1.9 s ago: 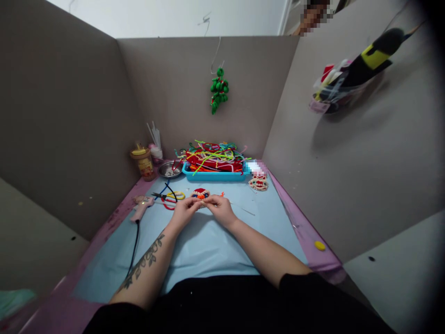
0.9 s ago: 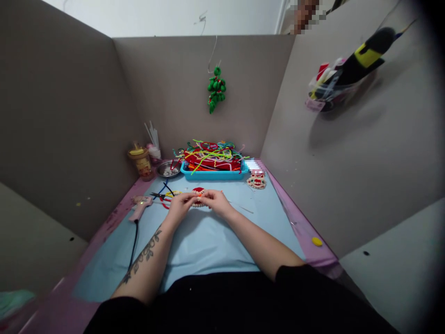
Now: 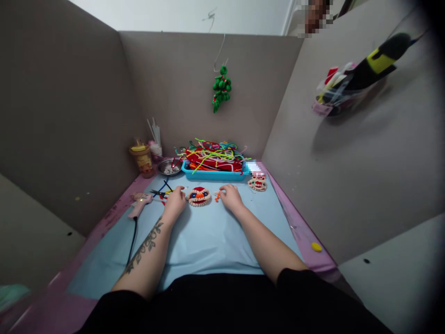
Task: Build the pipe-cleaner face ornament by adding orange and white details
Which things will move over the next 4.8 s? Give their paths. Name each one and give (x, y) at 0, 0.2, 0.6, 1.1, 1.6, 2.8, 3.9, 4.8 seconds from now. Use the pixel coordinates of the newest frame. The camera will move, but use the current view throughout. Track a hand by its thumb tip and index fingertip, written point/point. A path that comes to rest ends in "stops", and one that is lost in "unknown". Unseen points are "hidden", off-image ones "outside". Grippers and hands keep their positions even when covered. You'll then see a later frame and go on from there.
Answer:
red and cream pipe-cleaner face ornament: (200, 197) (199, 196) (200, 195) (196, 195) (193, 186) (193, 194) (198, 189) (199, 189)
left hand: (186, 194)/(186, 188) (188, 198)/(187, 188) (191, 198)/(187, 188) (196, 200)/(196, 188) (173, 180)/(189, 178) (186, 190)/(192, 181) (191, 191)/(187, 176) (192, 191)/(190, 178)
right hand: (220, 192)/(217, 190) (211, 200)/(206, 186) (208, 203)/(208, 184) (208, 201)/(209, 183) (204, 197)/(205, 184) (208, 193)/(206, 191) (203, 199)/(201, 198) (203, 197)/(202, 196)

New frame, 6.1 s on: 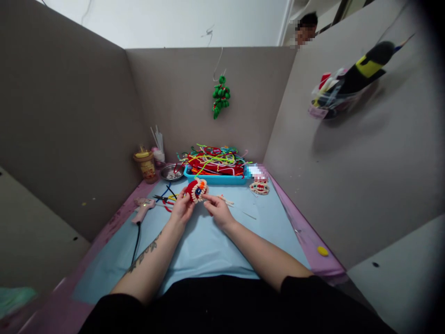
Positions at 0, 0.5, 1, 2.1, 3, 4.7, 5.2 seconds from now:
red and cream pipe-cleaner face ornament: (197, 191) (197, 192) (196, 194) (194, 198) (200, 201) stops
left hand: (191, 193)/(187, 187) (190, 193)/(188, 188) (188, 194)/(187, 186) (189, 194)/(194, 186) (182, 188)/(180, 183) (180, 199)/(186, 192) (181, 198)/(187, 192)
right hand: (204, 203)/(201, 196) (204, 203)/(200, 196) (211, 197)/(206, 189) (213, 195)/(211, 189) (220, 195)/(220, 188) unknown

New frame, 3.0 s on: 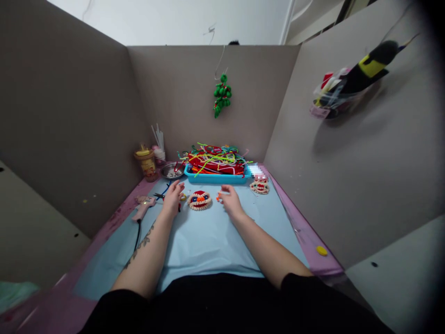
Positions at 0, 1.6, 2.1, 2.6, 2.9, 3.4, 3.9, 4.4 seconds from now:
long orange pipe cleaner: hidden hidden hidden hidden hidden (239, 132) (201, 170) (203, 176)
lime green pipe cleaner: (203, 167) (203, 167) (203, 167) (203, 167) (203, 167) (198, 175) (192, 183) (190, 178)
left hand: (182, 187)/(180, 182) (180, 198)/(186, 191) (181, 197)/(187, 191) (181, 196)/(187, 191) (181, 195)/(187, 191) (185, 194)/(191, 192) stops

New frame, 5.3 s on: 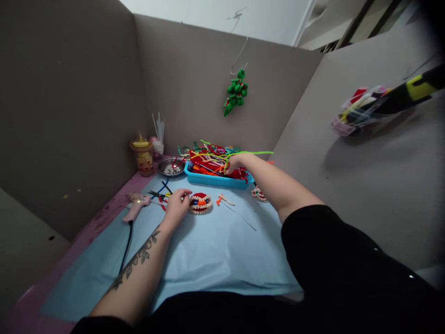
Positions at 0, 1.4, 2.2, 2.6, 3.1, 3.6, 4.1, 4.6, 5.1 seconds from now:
long orange pipe cleaner: hidden (169, 223) (159, 234) (156, 196) (158, 223) (166, 222) (169, 219) (171, 219) (172, 217)
lime green pipe cleaner: (249, 153) (224, 171) stops
thin metal rod: (246, 222) hidden (223, 197) (225, 205) (222, 205) (216, 204) hidden hidden hidden
left hand: (187, 195)/(192, 194) (164, 173)/(172, 174) (192, 203)/(200, 195) (189, 198)/(199, 192) (192, 199)/(197, 193) (207, 204)/(207, 204) (206, 203)/(204, 207) (209, 208)/(208, 209) (209, 211)/(212, 206)
right hand: (227, 174)/(232, 170) (230, 210)/(232, 207) (229, 193)/(227, 192) (229, 192)/(226, 189) (211, 170)/(207, 168) (213, 204)/(210, 202) (210, 209)/(208, 205) (211, 208)/(207, 202) (215, 204)/(211, 202)

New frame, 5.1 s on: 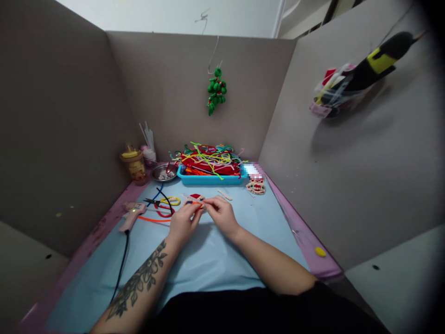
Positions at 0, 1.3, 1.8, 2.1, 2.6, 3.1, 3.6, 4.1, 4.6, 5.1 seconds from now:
long orange pipe cleaner: (164, 223) (166, 222) (167, 223) (165, 221) (201, 217) (203, 208) (201, 212) (202, 215) (202, 207) (202, 215)
thin metal rod: hidden (194, 213) hidden hidden hidden hidden hidden hidden hidden (226, 215)
left hand: (202, 212)/(204, 207) (203, 214)/(204, 214) (202, 212)/(204, 211) (200, 212)/(200, 213) (199, 215)/(200, 217) (201, 215)/(204, 214) (197, 212)/(198, 213) (198, 213)/(198, 216) (199, 214)/(202, 210) (197, 214)/(199, 214)
right hand: (206, 204)/(202, 203) (208, 210)/(203, 212) (208, 207)/(203, 208) (208, 210)/(203, 209) (207, 214)/(201, 217) (209, 206)/(204, 206) (210, 212)/(202, 211) (209, 211)/(203, 214) (209, 206)/(205, 207) (210, 213)/(201, 214)

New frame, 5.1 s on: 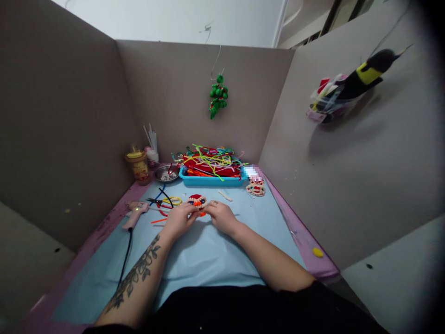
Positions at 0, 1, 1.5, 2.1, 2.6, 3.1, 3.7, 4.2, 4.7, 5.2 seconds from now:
long orange pipe cleaner: (202, 214) (202, 211) (202, 214) (202, 207) (201, 213) (202, 210) (202, 205) (202, 211) (204, 213) (204, 204)
right hand: (210, 213)/(201, 214) (210, 210)/(204, 210) (208, 210)/(203, 213) (210, 207)/(204, 207) (212, 212)/(202, 212) (209, 207)/(205, 209) (210, 206)/(204, 206) (212, 210)/(203, 209) (210, 208)/(206, 210) (212, 204)/(206, 205)

